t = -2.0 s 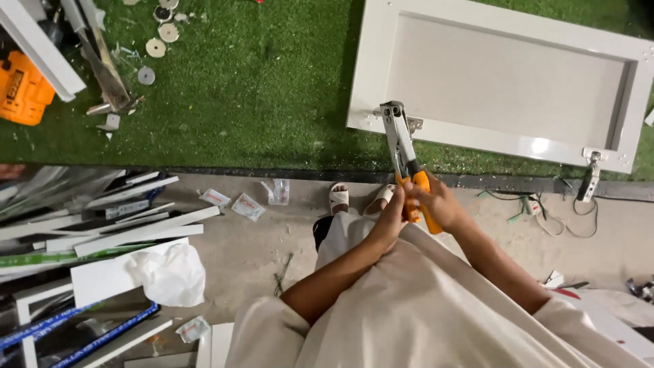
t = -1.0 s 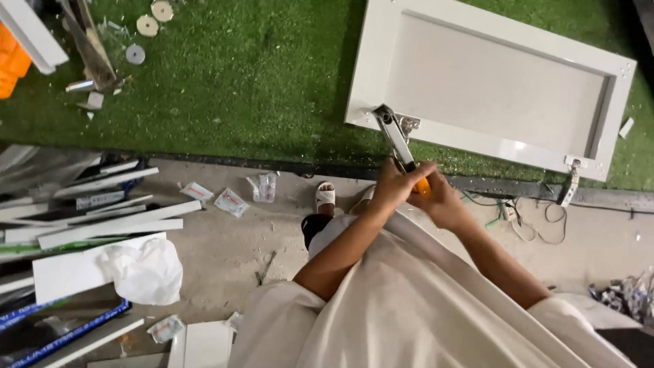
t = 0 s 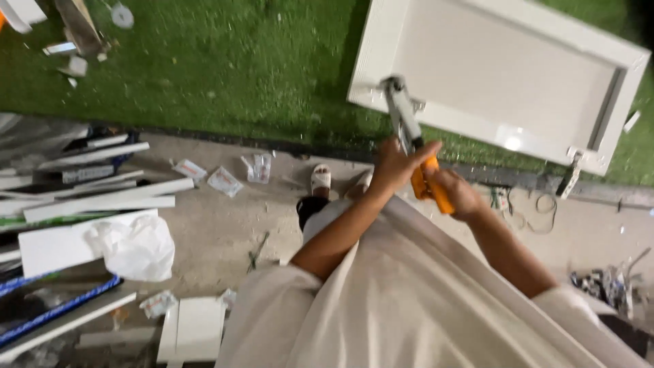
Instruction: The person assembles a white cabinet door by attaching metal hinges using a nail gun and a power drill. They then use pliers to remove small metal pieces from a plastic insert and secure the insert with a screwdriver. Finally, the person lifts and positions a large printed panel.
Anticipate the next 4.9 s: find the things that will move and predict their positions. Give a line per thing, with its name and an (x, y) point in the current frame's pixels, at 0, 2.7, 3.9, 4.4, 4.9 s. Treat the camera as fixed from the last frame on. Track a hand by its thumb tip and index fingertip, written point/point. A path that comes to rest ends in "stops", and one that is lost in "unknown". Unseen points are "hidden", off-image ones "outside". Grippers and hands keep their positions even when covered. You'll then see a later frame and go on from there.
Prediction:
orange-handled rivet gun: (415, 145) (641, 159) stops
white cabinet door with hinges: (501, 72) (516, 182) (500, 113) (483, 80) (483, 80)
left hand: (436, 143)/(418, 151) (487, 18)/(457, 5) (396, 64)/(365, 54) outside outside
right hand: (421, 168)/(417, 169) (573, 296)/(563, 302) (639, 170)/(644, 150) outside outside

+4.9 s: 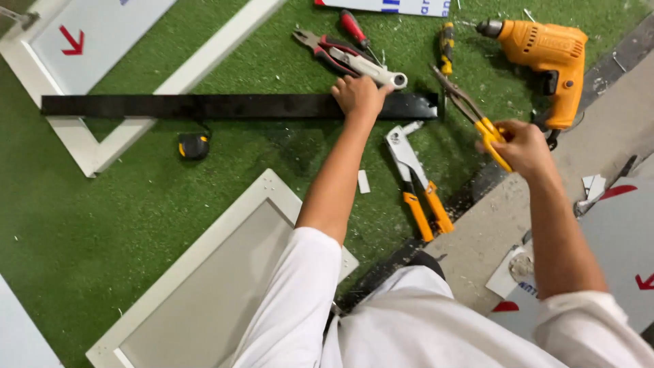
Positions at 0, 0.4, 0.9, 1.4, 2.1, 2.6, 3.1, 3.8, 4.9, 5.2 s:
yellow-handled tin snips: (476, 119) (521, 159) (348, 281) outside outside outside (265, 353) (363, 222) (346, 231) (346, 231)
white panel scrap with blue letters: (342, 62) (319, 42) (220, 289) outside outside outside (203, 343) (189, 352) stops
narrow cut panel strip: hidden hidden hidden hidden hidden hidden hidden (209, 273) (196, 280) (191, 278)
white utility knife: (370, 70) (385, 50) (385, 50) hidden hidden hidden hidden hidden hidden hidden
left hand: (388, 83)/(360, 83) (323, 63)/(316, 47) (213, 278)/(213, 254) outside outside outside/(163, 367) (196, 345)/(199, 330) (205, 284)/(205, 273) (197, 287)/(198, 279) (192, 285)/(192, 279)
right hand: (483, 143)/(490, 126) (500, 216)/(480, 174) (384, 356)/(348, 259) outside outside outside/(249, 366) outside/(274, 364) (361, 244)/(381, 240) (196, 284)/(197, 273) (197, 282)/(194, 273)

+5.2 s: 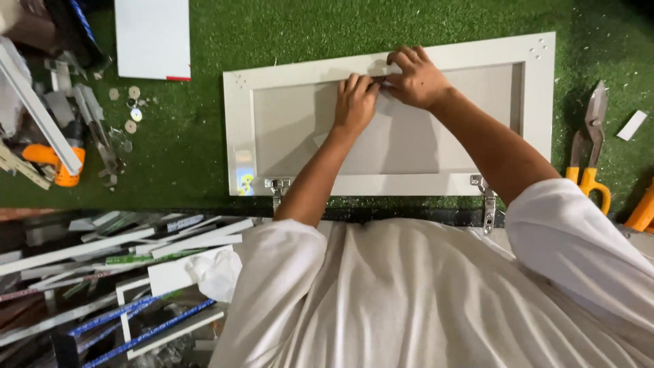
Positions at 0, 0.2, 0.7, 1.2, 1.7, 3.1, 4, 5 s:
left hand: (376, 88)/(378, 83) (368, 102)/(370, 91) (362, 96)/(368, 85) (361, 104)/(367, 87) (368, 89)/(364, 84) (369, 88)/(365, 83) (372, 78)/(361, 55) (384, 85)/(375, 54)
right hand: (381, 89)/(385, 79) (386, 98)/(385, 90) (382, 94)/(389, 99) (380, 94)/(387, 98) (386, 89)/(385, 92) (379, 85)/(382, 82) (383, 90)/(380, 87) (381, 87)/(385, 63)

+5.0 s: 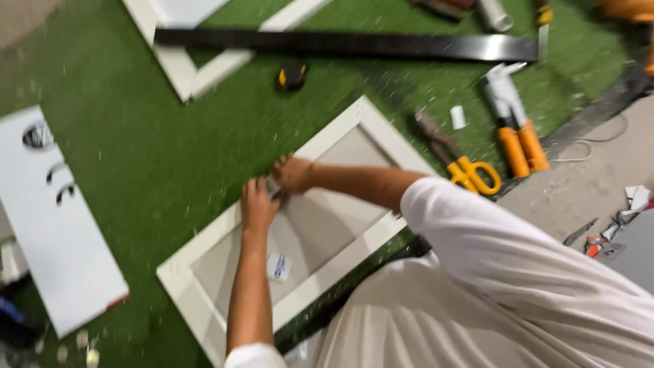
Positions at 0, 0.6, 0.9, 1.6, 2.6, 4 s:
yellow-handled tin snips: (456, 157) (456, 157) (456, 157) (444, 177) (356, 243) (365, 242)
white panel scrap with blue letters: (279, 268) (279, 268) (279, 268) (259, 230) (283, 209) (319, 212)
left hand: (286, 192)/(264, 178) (284, 201)/(266, 178) (273, 258)/(244, 245) (258, 237)/(244, 227) (268, 214)/(263, 200) (310, 213)/(299, 202)
right hand: (287, 193)/(277, 176) (279, 197)/(278, 175) (396, 185)/(391, 159) (453, 209)/(435, 200) (369, 288)/(352, 234) (373, 281)/(357, 247)

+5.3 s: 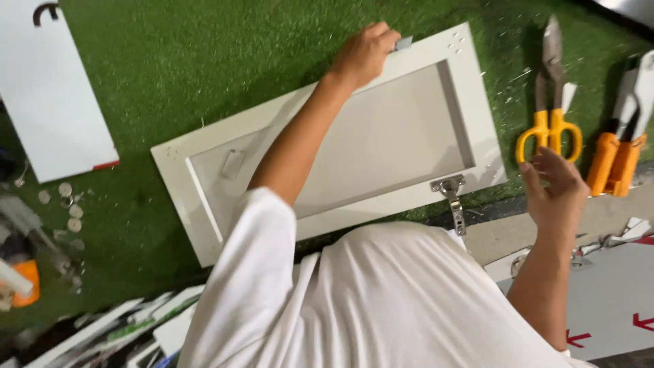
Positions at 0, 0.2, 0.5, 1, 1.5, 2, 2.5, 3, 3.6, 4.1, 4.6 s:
yellow-handled tin snips: (550, 100) (550, 100) (550, 100) (550, 100) (550, 100) (550, 100) (550, 100) (540, 117) (561, 86) (563, 92) (510, 161)
white panel scrap with blue letters: (233, 164) (233, 164) (233, 164) (233, 164) (233, 164) (233, 164) (233, 164) (226, 155) (285, 139) (297, 128) (294, 130)
cut panel strip with blue marks: (403, 44) (354, 161) (334, 187) (336, 196) (338, 196) hidden hidden hidden hidden hidden hidden
left hand: (384, 45)/(390, 49) (350, 162)/(356, 156) (336, 196)/(334, 190) (349, 221)/(324, 201) (353, 223)/(327, 198) (352, 222)/(340, 197) (345, 213)/(346, 196) (229, 161)/(217, 151) (275, 146)/(276, 136) (297, 135)/(298, 122) (291, 135)/(297, 129)
right hand: (525, 162)/(539, 148) (421, 169)/(422, 148) (338, 191)/(335, 182) (344, 185)/(347, 180) (349, 191)/(347, 185) (361, 205)/(358, 195) (371, 213)/(360, 194) (513, 144)/(520, 124) (534, 140)/(567, 127) (549, 138)/(583, 117) (489, 192)/(468, 181)

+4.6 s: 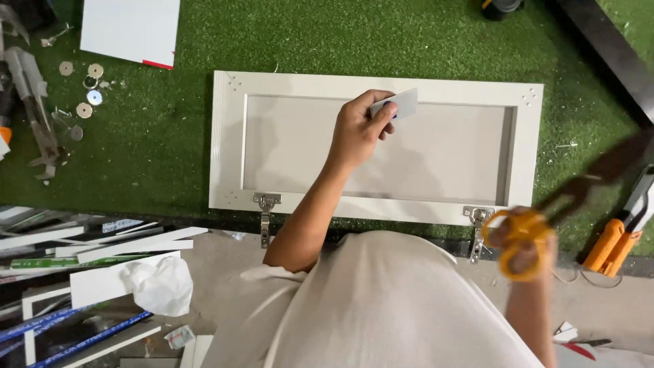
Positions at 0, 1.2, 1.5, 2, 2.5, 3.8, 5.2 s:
yellow-handled tin snips: (560, 204) (445, 219) (457, 230) (462, 225) (453, 228) (453, 225) (590, 202)
white panel scrap with blue letters: (396, 105) (415, 154) (425, 190) (425, 151) (428, 161) (415, 146) (309, 136)
left hand: (395, 107)/(397, 105) (414, 156)/(419, 158) (422, 185)/(425, 184) (422, 154)/(420, 148) (425, 162)/(426, 158) (409, 145)/(405, 141) (307, 141)/(312, 125)
right hand: (534, 225)/(515, 212) (424, 255)/(427, 233) (439, 257)/(443, 255) (442, 278)/(445, 217) (427, 258)/(432, 236) (436, 275)/(436, 220) (558, 225)/(591, 213)

